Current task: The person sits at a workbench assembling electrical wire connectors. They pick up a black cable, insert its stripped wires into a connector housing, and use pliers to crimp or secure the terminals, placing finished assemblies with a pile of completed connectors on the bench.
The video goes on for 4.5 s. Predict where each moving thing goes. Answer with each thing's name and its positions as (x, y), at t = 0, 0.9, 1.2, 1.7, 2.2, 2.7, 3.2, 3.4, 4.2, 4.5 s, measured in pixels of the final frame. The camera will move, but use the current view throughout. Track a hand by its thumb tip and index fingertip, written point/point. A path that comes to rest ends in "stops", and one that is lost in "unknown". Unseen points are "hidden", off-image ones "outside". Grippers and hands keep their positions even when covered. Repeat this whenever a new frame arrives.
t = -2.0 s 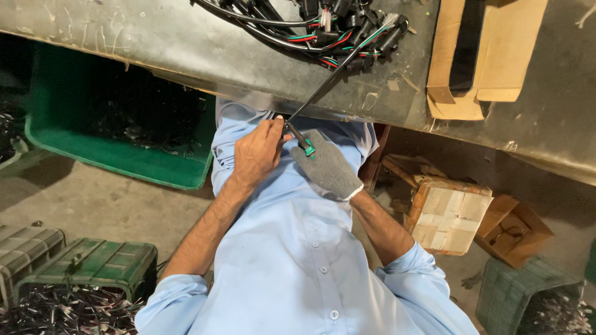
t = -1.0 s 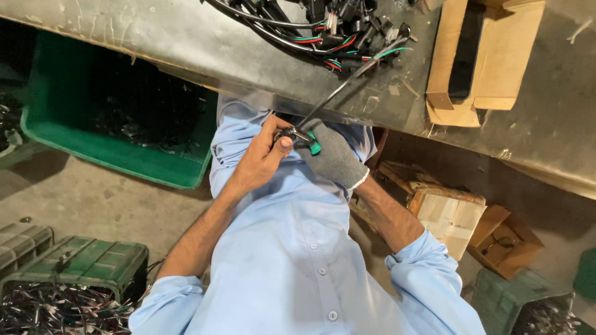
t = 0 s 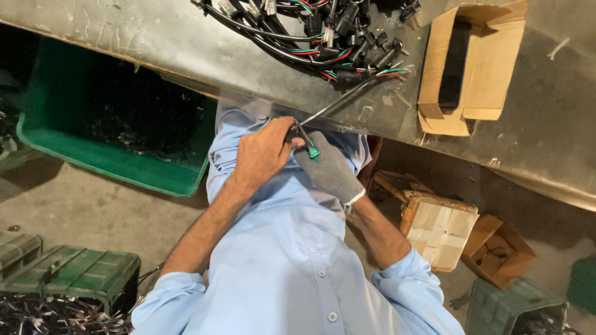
green-handled pliers: (313, 152) (343, 99) (357, 103) (348, 100) (348, 100) (348, 100) (348, 100) (348, 100) (346, 110) (324, 152)
black cable with connector: hidden (294, 59) (321, 67) (299, 146) (292, 130) (374, 123) (371, 123) (377, 116) (340, 98) (340, 107)
left hand: (302, 139)/(290, 123) (285, 35)/(286, 18) (317, 79)/(325, 68) (285, 138)/(269, 129) (243, 93)/(225, 90) (296, 149)/(297, 138) (304, 153)/(309, 143) (310, 156)/(314, 145) (293, 136)/(293, 123) (294, 154)/(287, 133)
right hand: (300, 154)/(305, 142) (334, 104)/(361, 82) (380, 104)/(400, 78) (314, 157)/(311, 153) (314, 145)/(311, 136) (320, 143)/(319, 134) (306, 161)/(313, 150) (320, 151)/(322, 144) (331, 131)/(355, 104) (306, 150)/(314, 143)

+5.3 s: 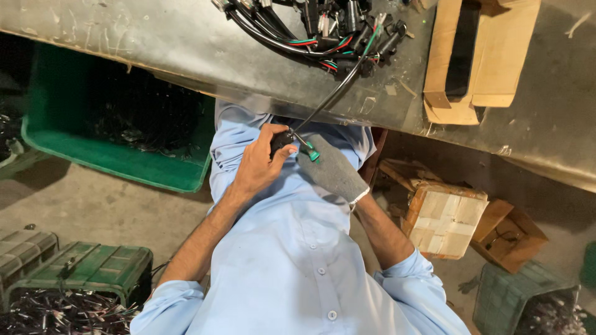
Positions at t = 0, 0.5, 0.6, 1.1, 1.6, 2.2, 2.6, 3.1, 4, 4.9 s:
green-handled pliers: (312, 153) (309, 155) (308, 154) (305, 152) (312, 151) (315, 148) (312, 147) (348, 95) (350, 88) (350, 88)
black cable with connector: hidden hidden hidden hidden hidden hidden hidden hidden (321, 111) (341, 88)
left hand: (293, 148)/(282, 131) (292, 145)/(284, 126) (292, 144)/(282, 126) (290, 138)/(283, 120) (292, 142)/(290, 132) (300, 145)/(292, 135) (299, 141)/(287, 123) (199, 114)/(150, 102) (289, 119)/(302, 104) (272, 132)/(262, 86)
right hand: (299, 158)/(312, 152) (296, 159)/(308, 154) (296, 158)/(307, 153) (294, 157)/(300, 144) (298, 152)/(305, 137) (302, 149)/(309, 138) (296, 152)/(302, 138) (326, 104)/(345, 77) (351, 119)/(351, 108) (325, 127)/(319, 130)

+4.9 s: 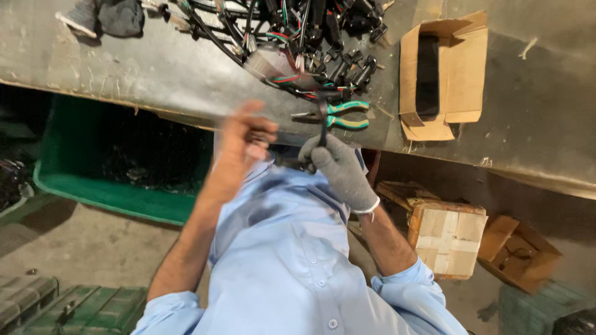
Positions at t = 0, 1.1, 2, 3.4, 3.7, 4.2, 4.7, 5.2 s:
green-handled pliers: (332, 114) (332, 114) (332, 114) (303, 181) (302, 179) (301, 176) (296, 169) (306, 171)
black cable with connector: (323, 116) (354, 154) (333, 123) (321, 123) (322, 121) (323, 125) (319, 122) (320, 119)
left hand: (262, 158)/(252, 119) (301, 171)/(306, 163) (291, 154)/(292, 143) (288, 172)/(274, 156) (290, 170)/(278, 154) (287, 162)/(279, 145) (285, 163)/(272, 145) (288, 169)/(275, 150)
right hand: (312, 151)/(308, 155) (302, 176)/(305, 167) (309, 160)/(314, 144) (293, 186)/(300, 177) (294, 183)/(302, 177) (289, 180)/(294, 169) (284, 174)/(289, 163) (295, 179)/(303, 168)

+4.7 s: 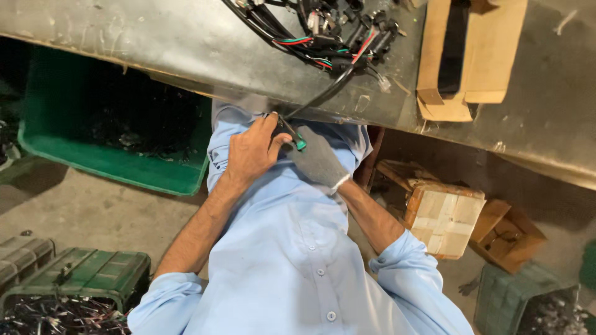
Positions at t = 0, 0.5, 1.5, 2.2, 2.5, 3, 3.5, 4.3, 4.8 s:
green-handled pliers: (299, 142) (310, 146) (342, 90) stops
black cable with connector: hidden hidden hidden (317, 90) (296, 108) (284, 166) (352, 108) (372, 135) (358, 107)
left hand: (289, 136)/(275, 115) (291, 143)/(279, 122) (236, 84)/(231, 68) (311, 105)/(336, 95) (262, 113)/(263, 97) (262, 167)/(248, 163) (293, 180)/(285, 153) (303, 154)/(308, 142) (311, 150)/(310, 139)
right hand: (286, 147)/(292, 135) (298, 153)/(307, 142) (318, 99)/(340, 76) (313, 119)/(350, 61) (325, 120)/(318, 117) (275, 180)/(277, 154) (313, 153)/(306, 153) (312, 153)/(323, 144) (316, 146)/(320, 139)

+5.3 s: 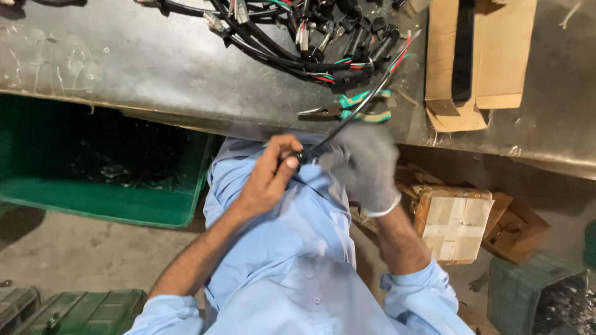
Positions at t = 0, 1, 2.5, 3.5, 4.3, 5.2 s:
green-handled pliers: (346, 109) (314, 169) (301, 170) (310, 170) (338, 113) (342, 107)
black cable with connector: (347, 120) (345, 143) (333, 122) (341, 137) (80, 172) hidden
left hand: (295, 161)/(296, 148) (291, 180)/(290, 166) (295, 168)/(277, 139) (289, 173)/(284, 160) (186, 149)/(139, 135) (285, 21)/(311, 17)
right hand: (323, 161)/(332, 137) (302, 171)/(306, 155) (289, 177)/(293, 161) (298, 172)/(299, 156) (314, 129)/(334, 96) (390, 98)/(437, 67)

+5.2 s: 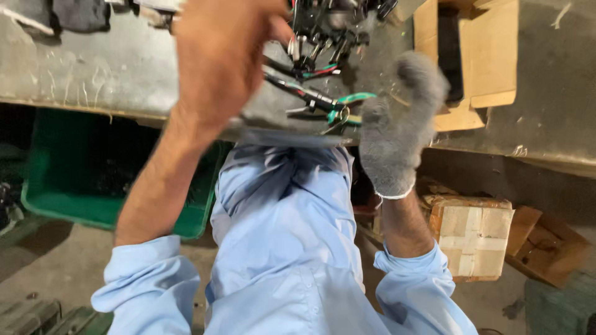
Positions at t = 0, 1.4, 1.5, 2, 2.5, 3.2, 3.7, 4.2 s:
black cable with connector: (284, 68) (357, 141) (363, 142) (355, 143) (353, 143) (357, 138) (357, 150) (345, 142)
left hand: (267, 30)/(286, 24) (298, 182)/(292, 162) (296, 182)/(289, 165) (296, 178)/(287, 154) outside/(96, 295) (184, 235)/(179, 163) (291, 179)/(288, 172) (294, 180)/(294, 166)
right hand: (369, 94)/(407, 62) (312, 164)/(307, 158) (315, 165)/(309, 159) (311, 169)/(305, 160) (307, 174)/(303, 165) (316, 172)/(312, 163) (305, 177)/(302, 163) (296, 179)/(302, 167)

